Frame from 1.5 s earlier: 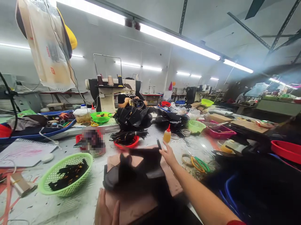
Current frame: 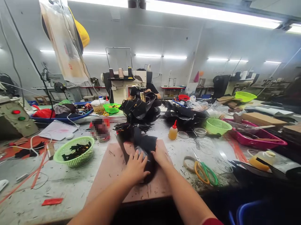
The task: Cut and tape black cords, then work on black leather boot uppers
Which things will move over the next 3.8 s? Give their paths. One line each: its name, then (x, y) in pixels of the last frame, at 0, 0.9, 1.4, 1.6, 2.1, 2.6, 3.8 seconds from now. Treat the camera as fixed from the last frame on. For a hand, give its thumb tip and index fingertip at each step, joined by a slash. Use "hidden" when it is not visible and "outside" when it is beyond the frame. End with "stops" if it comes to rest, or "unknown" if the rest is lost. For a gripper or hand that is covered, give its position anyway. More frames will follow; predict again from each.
black leather boot upper: (142, 150) (137, 161) (137, 164) (139, 165) (133, 162) hidden (132, 159)
yellow glue bottle with red nozzle: (173, 133) (173, 133) (175, 129) (191, 126) (178, 135) (175, 135) (175, 137)
left hand: (150, 173)/(147, 159) (151, 157)/(152, 150) (152, 156)/(153, 149) (153, 154)/(153, 151) (153, 152)/(154, 146) unknown
right hand: (151, 149)/(152, 147) (160, 144)/(159, 141) (169, 128)/(170, 125) (179, 126)/(189, 120) (171, 133)/(175, 132) (168, 132)/(173, 132) (169, 133)/(173, 135)

